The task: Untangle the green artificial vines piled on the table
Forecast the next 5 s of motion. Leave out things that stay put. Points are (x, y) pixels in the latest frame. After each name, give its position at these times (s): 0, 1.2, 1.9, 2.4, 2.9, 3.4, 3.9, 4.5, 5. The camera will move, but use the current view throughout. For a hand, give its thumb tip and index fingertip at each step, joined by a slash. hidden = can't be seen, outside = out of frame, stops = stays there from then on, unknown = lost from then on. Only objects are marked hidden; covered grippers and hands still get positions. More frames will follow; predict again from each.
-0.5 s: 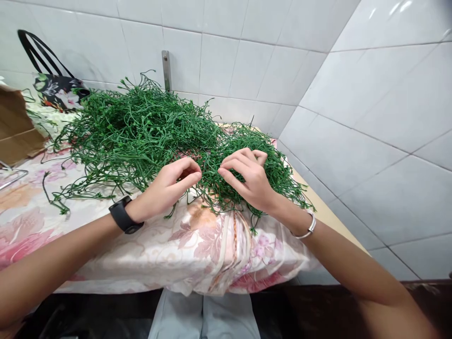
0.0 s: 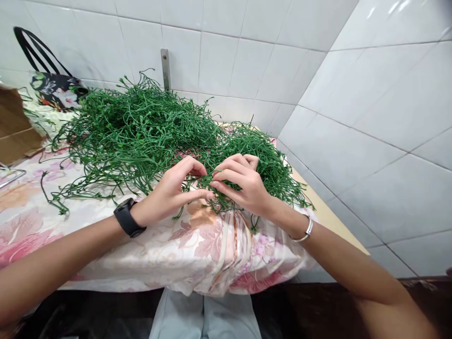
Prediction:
green artificial vine sprigs: (201, 186) (205, 185) (210, 195) (206, 195) (190, 179) (204, 182) stops
left hand: (212, 191)/(207, 177) (208, 186)/(208, 185) (211, 191)/(202, 202) (209, 187)/(201, 198) (192, 169)/(199, 169) (205, 181)/(210, 173) (213, 189)/(209, 181) (212, 187)/(206, 176) (207, 185)/(209, 179)
right hand: (214, 184)/(215, 183) (210, 190)/(211, 183) (213, 192)/(227, 205) (212, 187)/(223, 204) (223, 168)/(222, 157) (216, 180)/(214, 180) (220, 185)/(225, 192) (218, 185)/(218, 184) (219, 184)/(212, 179)

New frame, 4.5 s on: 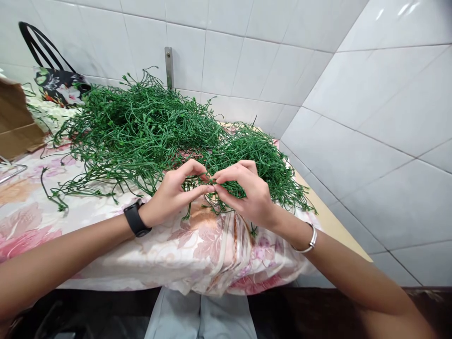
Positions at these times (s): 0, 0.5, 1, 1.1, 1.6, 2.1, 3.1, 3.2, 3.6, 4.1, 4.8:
green artificial vine sprigs: (206, 183) (206, 181) (205, 185) (205, 186) (210, 199) (214, 200) (214, 197) (213, 196) (172, 174) (188, 184) (204, 186)
left hand: (213, 188)/(207, 176) (208, 186)/(210, 180) (207, 189)/(201, 186) (208, 188)/(203, 184) (213, 200)/(204, 201) (217, 203)/(202, 212) (212, 193)/(193, 205) (212, 193)/(194, 205) (182, 156)/(176, 177) (191, 169)/(200, 176) (207, 182)/(207, 184)
right hand: (219, 186)/(219, 185) (220, 185)/(213, 179) (216, 189)/(208, 187) (214, 191)/(208, 188) (217, 197)/(224, 203) (221, 197)/(232, 205) (220, 192)/(241, 200) (217, 193)/(239, 201) (275, 136)/(272, 148) (237, 162)/(230, 161) (217, 184)/(215, 184)

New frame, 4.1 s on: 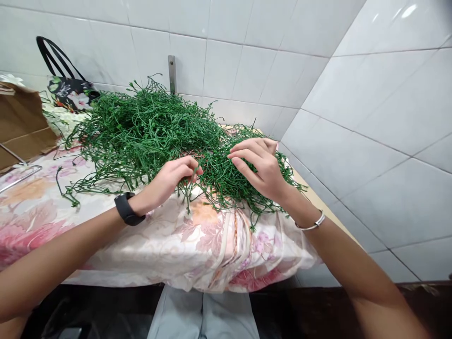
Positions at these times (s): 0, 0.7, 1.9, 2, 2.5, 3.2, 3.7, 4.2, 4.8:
green artificial vine sprigs: (191, 181) (205, 183) (207, 192) (206, 192) (192, 183) (195, 189) (195, 184) (209, 183) (208, 184)
left hand: (194, 168)/(202, 174) (208, 179)/(208, 181) (210, 196)/(194, 202) (209, 196)/(194, 202) (202, 179)/(195, 186) (202, 176)/(206, 172) (202, 180)/(209, 170) (206, 187)/(214, 170) (209, 189)/(209, 180)
right hand: (236, 161)/(230, 160) (217, 181)/(216, 181) (211, 194)/(217, 200) (209, 195)/(216, 201) (231, 162)/(233, 165) (217, 184)/(217, 183) (225, 173)/(228, 177) (218, 181)/(217, 181) (212, 197)/(212, 179)

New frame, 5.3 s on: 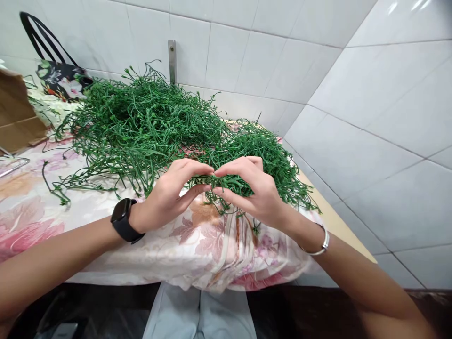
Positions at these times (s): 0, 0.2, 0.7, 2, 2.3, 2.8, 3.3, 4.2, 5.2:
green artificial vine sprigs: (210, 182) (211, 182) (215, 189) (208, 209) (208, 209) (209, 209) (213, 200) (121, 269) hidden
left hand: (207, 186)/(212, 172) (207, 188)/(214, 168) (210, 191)/(214, 185) (214, 207)/(201, 219) (212, 207)/(202, 219) (214, 205)/(203, 218) (218, 194)/(201, 205) (96, 299)/(62, 317) (206, 168)/(214, 156)
right hand: (219, 190)/(217, 177) (219, 188)/(216, 178) (217, 192)/(218, 187) (223, 209)/(229, 216) (224, 209)/(233, 216) (226, 208)/(236, 215) (233, 193)/(245, 201) (298, 211)/(281, 218) (227, 149)/(223, 150)

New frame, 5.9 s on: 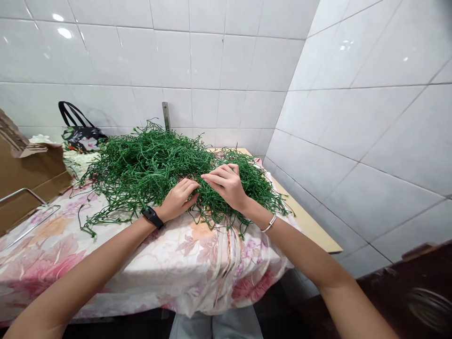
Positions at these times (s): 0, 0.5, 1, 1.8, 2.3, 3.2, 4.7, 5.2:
left hand: (198, 194)/(203, 188) (198, 195)/(203, 189) (194, 197)/(199, 191) (196, 202)/(203, 196) (197, 199)/(201, 193) (200, 189)/(202, 179) (201, 180)/(204, 178) (203, 186)/(206, 184)
right hand: (207, 180)/(202, 177) (206, 187)/(210, 188) (207, 186)/(216, 188) (210, 184)/(216, 187) (209, 184)/(215, 188) (209, 186)/(209, 185) (253, 279)/(245, 276) unknown

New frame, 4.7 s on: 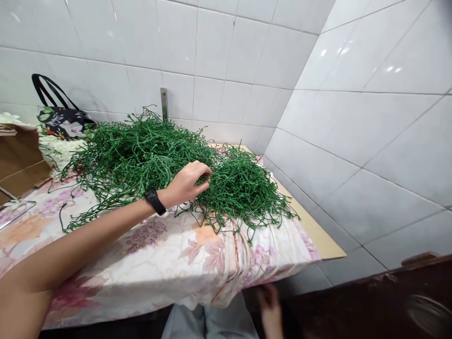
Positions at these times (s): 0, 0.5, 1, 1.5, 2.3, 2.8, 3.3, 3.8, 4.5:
green artificial vine sprigs: hidden hidden hidden hidden (207, 184) (208, 185) (211, 191) (213, 193) (187, 246)
left hand: (208, 181)/(211, 178) (209, 187)/(213, 185) (212, 184)/(213, 180) (207, 185)/(208, 176) (207, 189)/(205, 184) (206, 187)/(207, 185) (209, 192)/(204, 196) (212, 195)/(205, 200) (169, 236)/(165, 250)

